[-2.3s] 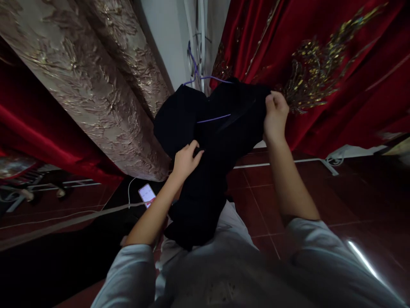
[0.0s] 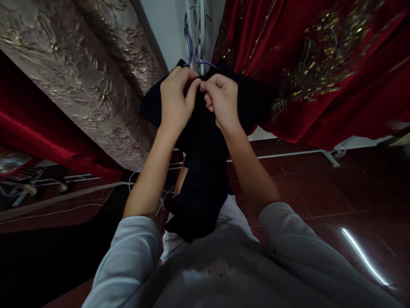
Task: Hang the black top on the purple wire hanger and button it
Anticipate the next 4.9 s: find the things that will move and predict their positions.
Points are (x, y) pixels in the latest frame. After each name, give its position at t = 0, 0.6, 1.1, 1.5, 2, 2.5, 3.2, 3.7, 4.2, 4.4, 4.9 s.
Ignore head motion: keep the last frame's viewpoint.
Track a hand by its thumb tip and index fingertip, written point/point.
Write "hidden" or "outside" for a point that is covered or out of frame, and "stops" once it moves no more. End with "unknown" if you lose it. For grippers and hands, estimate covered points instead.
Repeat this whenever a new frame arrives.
black top: (202, 141) (205, 159) (200, 172) (202, 160) (205, 156) (199, 161) (203, 160) (211, 138) (210, 137) (216, 127) (192, 179)
purple wire hanger: (197, 68) (197, 68) (197, 68) (197, 68) (197, 68) (197, 68) (204, 78) (196, 64) (195, 68) (183, 52) (172, 116)
left hand: (205, 83)/(198, 86) (165, 128)/(163, 130) (190, 105)/(197, 109) (187, 139)/(189, 137) (178, 158)/(178, 151) (135, 116)/(134, 127) (163, 79)/(166, 81) (154, 72)/(150, 78) (158, 88)/(154, 95) (166, 83)/(157, 88) (190, 103)/(187, 114)
right hand: (197, 79)/(206, 93) (196, 125)/(202, 132) (183, 120)/(184, 122) (183, 91)/(194, 101) (214, 50)/(217, 76) (187, 101)/(194, 104) (217, 107)/(218, 110) (260, 56)/(253, 81) unknown

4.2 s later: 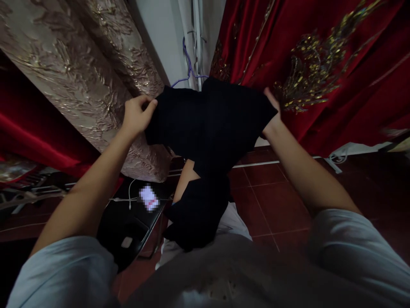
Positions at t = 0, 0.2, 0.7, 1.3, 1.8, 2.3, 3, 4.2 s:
black top: (208, 145) (213, 135) (190, 187) (204, 146) (206, 153) (199, 155) stops
purple wire hanger: (192, 84) (182, 71) (170, 128) (214, 82) (199, 91) (200, 93) (200, 93) (196, 96)
left hand: (159, 100)/(155, 107) (166, 96)/(158, 101) (187, 116)/(185, 125) (168, 150)/(171, 146) (206, 171)/(199, 161) (174, 183)/(178, 181) (201, 181)/(199, 176) (190, 176)/(188, 171)

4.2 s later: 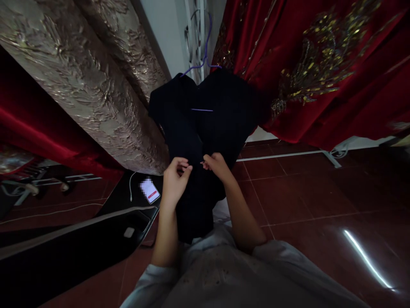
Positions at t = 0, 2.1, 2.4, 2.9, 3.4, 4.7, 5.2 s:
black top: (199, 145) (200, 150) (197, 152) (198, 150) (196, 165) (194, 178) (196, 157)
left hand: (192, 168)/(189, 163) (157, 114)/(160, 114) (152, 111)/(157, 120) (154, 111)/(159, 113) (187, 126)/(187, 129) (197, 126)/(212, 126) (162, 128)/(161, 128)
right hand: (202, 157)/(203, 167) (194, 127)/(197, 133) (198, 127)/(201, 134) (198, 128)/(202, 134) (191, 137)/(191, 125) (200, 112)/(200, 119) (218, 91)/(217, 85)

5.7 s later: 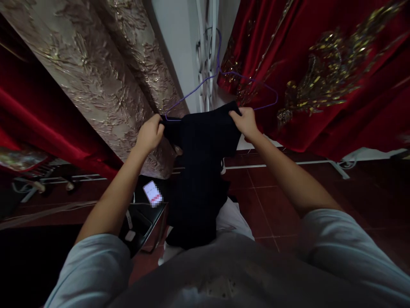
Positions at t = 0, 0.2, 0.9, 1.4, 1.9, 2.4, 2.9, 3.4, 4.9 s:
black top: (199, 167) (200, 163) (205, 144) (212, 146) (206, 140) (200, 151) (192, 179) (195, 154) (203, 149)
purple wire hanger: (218, 90) (221, 90) (212, 80) (216, 76) (216, 61) (195, 63) (185, 130) (181, 93) (202, 88)
left hand: (163, 125)/(164, 124) (183, 99)/(184, 94) (182, 83)/(180, 88) (176, 98)/(175, 98) (181, 77)/(186, 78) (187, 73)/(190, 78) (169, 132)/(176, 118) (152, 88)/(140, 78) (204, 165)/(205, 165)

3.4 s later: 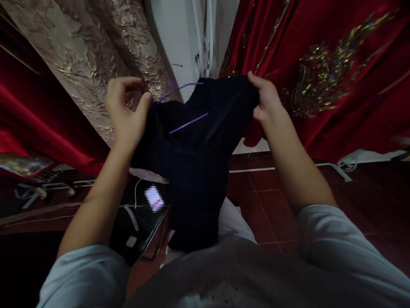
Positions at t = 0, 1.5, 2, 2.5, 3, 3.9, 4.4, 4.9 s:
black top: (195, 158) (204, 153) (203, 153) (210, 157) (203, 165) (203, 182) (205, 180) (205, 179)
purple wire hanger: (183, 103) (202, 98) stops
left hand: (156, 99)/(145, 90) (205, 169)/(206, 169) (212, 168)/(212, 169) (204, 123)/(197, 109) (147, 111)/(154, 111) (217, 125)/(214, 127) (206, 145)/(213, 148) (207, 145)/(202, 150)
right hand: (248, 71)/(234, 84) (207, 160)/(210, 170) (211, 133)/(211, 142) (202, 93)/(206, 108) (195, 134)/(201, 140) (210, 144)/(214, 138) (201, 120)/(198, 127) (219, 105)/(229, 119)

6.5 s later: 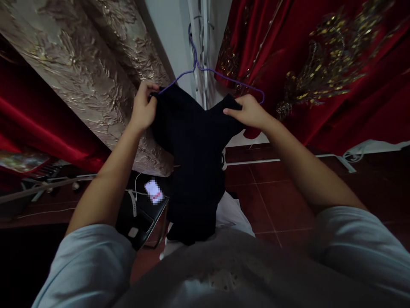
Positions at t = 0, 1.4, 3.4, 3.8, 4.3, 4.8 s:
black top: (196, 158) (203, 142) (200, 145) (197, 143) (202, 141) (202, 141)
purple wire hanger: hidden (195, 76) (207, 86) stops

